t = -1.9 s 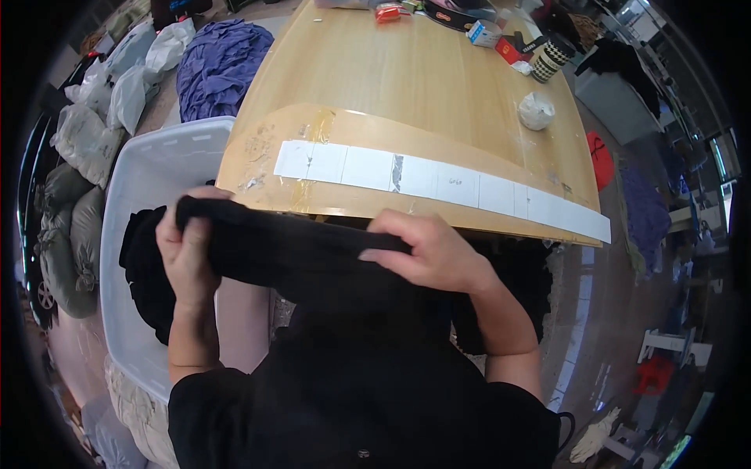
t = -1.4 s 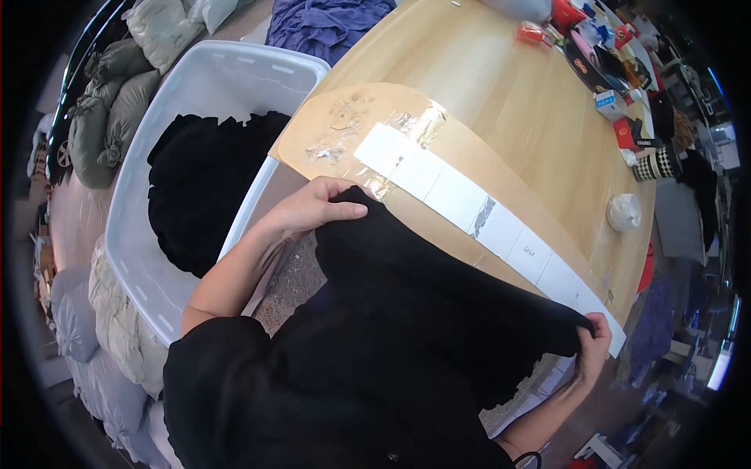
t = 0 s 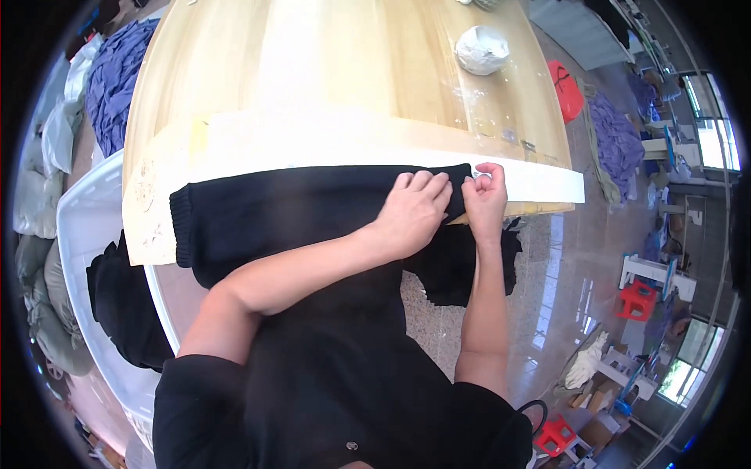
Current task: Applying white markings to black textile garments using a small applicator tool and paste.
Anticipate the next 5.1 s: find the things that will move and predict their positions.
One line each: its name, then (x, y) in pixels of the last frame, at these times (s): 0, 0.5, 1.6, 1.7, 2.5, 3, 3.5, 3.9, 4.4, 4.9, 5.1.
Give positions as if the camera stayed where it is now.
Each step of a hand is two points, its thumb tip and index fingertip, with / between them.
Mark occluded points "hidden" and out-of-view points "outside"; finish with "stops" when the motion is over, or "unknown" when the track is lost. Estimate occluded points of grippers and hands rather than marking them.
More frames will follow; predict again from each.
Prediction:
black garment with ribbed waistband: (299, 217) (311, 212) (317, 216) (318, 218) (312, 215) (302, 217) (301, 223) (299, 225) (309, 223) (286, 229) (289, 232)
thin applicator tool: hidden hidden (508, 50) (507, 52) (486, 182) (422, 178) (310, 172) (263, 180) (245, 148) (318, 198) (300, 204)
left hand: (438, 217)/(448, 189) (448, 216)/(464, 188) (460, 232)/(474, 195) (460, 231)/(474, 195) (459, 227)/(475, 192) (451, 205)/(462, 179) (474, 203)/(475, 179) (483, 209)/(483, 184) (473, 200)/(478, 176) (219, 286)/(216, 267) (228, 263)/(228, 245)
right hand: (468, 180)/(476, 171) (472, 182)/(479, 178) (538, 39)/(526, 43) (544, 43)/(532, 46) (493, 182)/(497, 179) (432, 179)/(436, 170) (312, 174)/(312, 165) (267, 174)/(263, 165) (261, 141)/(253, 133) (322, 253)/(315, 239) (319, 246)/(308, 242)

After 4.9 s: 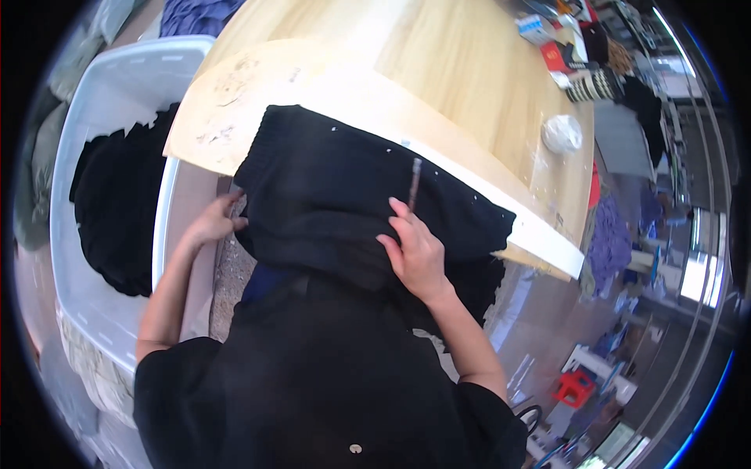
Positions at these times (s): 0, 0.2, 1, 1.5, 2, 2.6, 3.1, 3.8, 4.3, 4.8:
black garment with ribbed waistband: (358, 199) (357, 203) (423, 123) (472, 167) (551, 27) (407, 81) (424, 94) (421, 125) (424, 129) (416, 106)
thin applicator tool: (414, 188) (396, 184) (516, 174) (602, 174) (700, 185) (528, 202) (533, 213) (535, 211) (540, 211) (580, 145)
left hand: (246, 223)/(249, 203) (268, 204)/(272, 186) (356, 235)/(365, 227) (566, 29)/(568, 36) unknown
right hand: (391, 236)/(398, 221) (390, 229)/(389, 220) outside (551, 171)/(572, 162) (680, 168)/(688, 164) (511, 234)/(510, 213) (512, 241)/(511, 219) (528, 239)/(523, 225) (532, 235)/(528, 221) (587, 141)/(583, 143)

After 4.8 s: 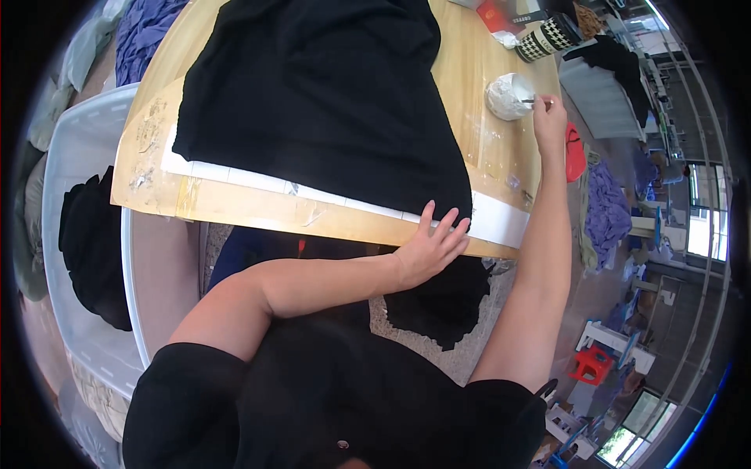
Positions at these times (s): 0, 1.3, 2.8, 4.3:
black garment with ribbed waistband: (329, 100) (323, 119) (323, 82) (318, 86)
thin applicator tool: (535, 102) (481, 220) (546, 123) (555, 138)
left hand: (444, 261)/(466, 238) (446, 258)/(468, 237) (448, 258)/(472, 239) (481, 198)/(486, 174)
right hand: (542, 95)/(540, 99) (493, 224)/(498, 222) (552, 128)/(554, 124) (582, 167)/(573, 159)

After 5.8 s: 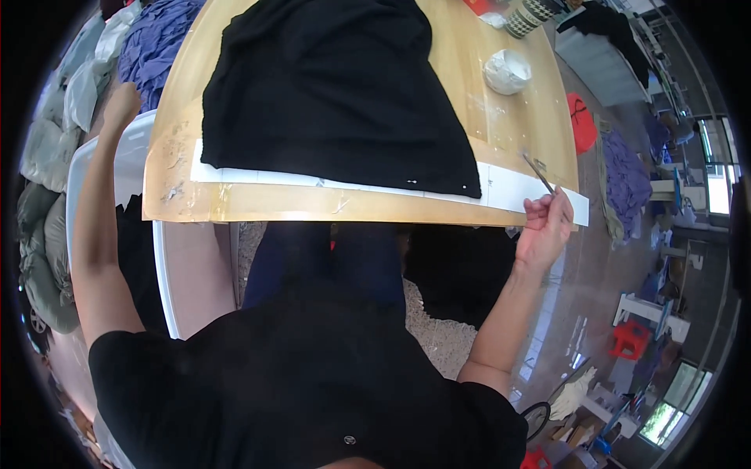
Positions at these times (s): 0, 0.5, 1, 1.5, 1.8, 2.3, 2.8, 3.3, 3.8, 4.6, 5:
black garment with ribbed waistband: (329, 100) (336, 108) (343, 113) (344, 113) (347, 113) (345, 114) (332, 114) (334, 117) (334, 119) (337, 125) (334, 109)
thin applicator tool: (539, 175) (492, 128) (505, 130) (509, 133) (508, 133) (508, 133) (448, 136) (432, 155) (411, 148) (428, 136) (541, 85)
left hand: (136, 96)/(135, 92) (452, 232)/(469, 214) (466, 227)/(477, 210) (473, 234)/(484, 211) (461, 237)/(485, 211) (465, 237)/(484, 214) (468, 238)/(482, 215) (474, 237)/(486, 216) (479, 236)/(490, 216) (477, 234)/(490, 213) (471, 240)/(484, 218)
right hand: (561, 198)/(556, 187) (467, 172)/(479, 146) (477, 173)/(489, 144) (480, 173)/(492, 144) (480, 173)/(492, 144) (481, 173)/(491, 145) (431, 181)/(437, 152) (426, 195)/(421, 175) (419, 193)/(410, 181) (430, 186)/(421, 168) (558, 88)/(551, 82)

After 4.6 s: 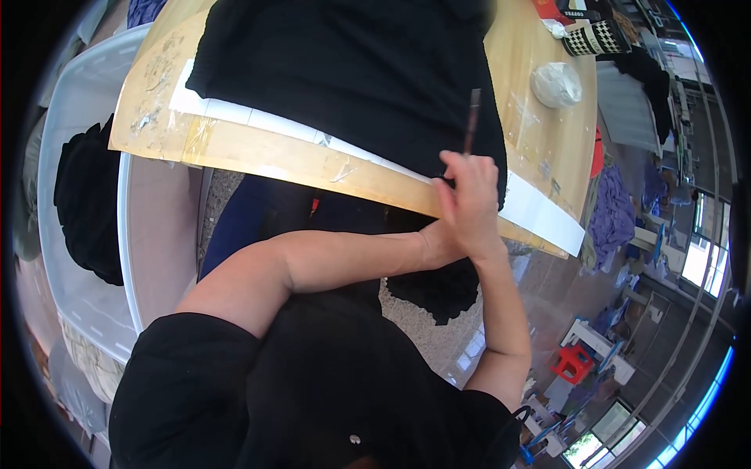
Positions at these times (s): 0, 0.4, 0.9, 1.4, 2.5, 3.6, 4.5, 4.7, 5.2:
black garment with ribbed waistband: (358, 76) (363, 57) (356, 63) (356, 67) (357, 51) (384, 7) hidden hidden hidden
thin applicator tool: (471, 123) (595, 116) (576, 78) (586, 128) (341, 117) hidden hidden hidden hidden
left hand: (477, 236)/(497, 220) (470, 242)/(490, 224) (471, 243)/(491, 225) (472, 243)/(492, 225) (483, 230)/(491, 211) outside unknown
right hand: (454, 177)/(452, 155) (612, 128)/(605, 118) (590, 85)/(587, 85) (615, 143)/(601, 136) (344, 118)/(350, 102) (586, 96)/(601, 81) (453, 314)/(456, 310) (372, 338)/(373, 337) (479, 338)/(487, 333)

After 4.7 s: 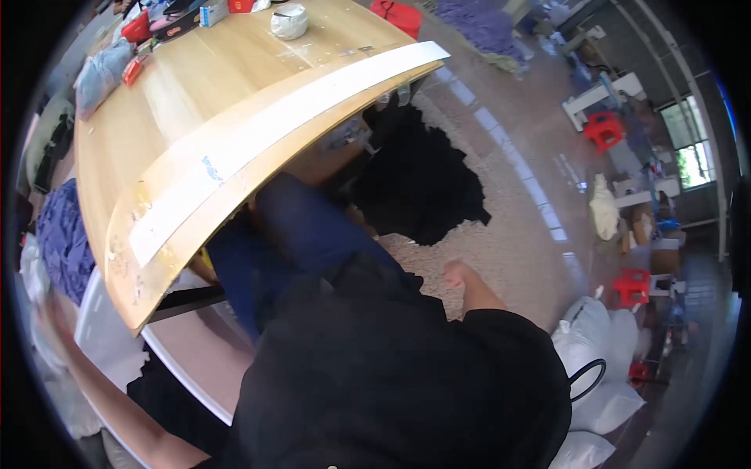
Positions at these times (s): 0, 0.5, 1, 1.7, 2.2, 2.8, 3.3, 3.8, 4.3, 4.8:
bundle of black garments: (422, 182) (422, 182) (422, 182) (422, 182) (429, 191) (447, 166) (480, 174) (510, 186) (460, 242) (279, 301)
left hand: (54, 305)/(55, 303) (291, 1)/outside (413, 174)/(404, 153) (409, 221)/(391, 216) (397, 202)/(394, 211) (447, 184)/(441, 186) (472, 149)/(473, 155) (533, 142)/(533, 150) (455, 302)/(486, 287) (217, 360)/(226, 359)
right hand: (449, 282)/(450, 282) (477, 170)/(478, 161) (424, 246)/(423, 242) (438, 256)/(439, 251) (431, 271)/(434, 261) (430, 258)/(432, 250) (432, 248)/(436, 244) (438, 211)/(448, 205) (491, 274)/(482, 264) (279, 225)/(289, 266)

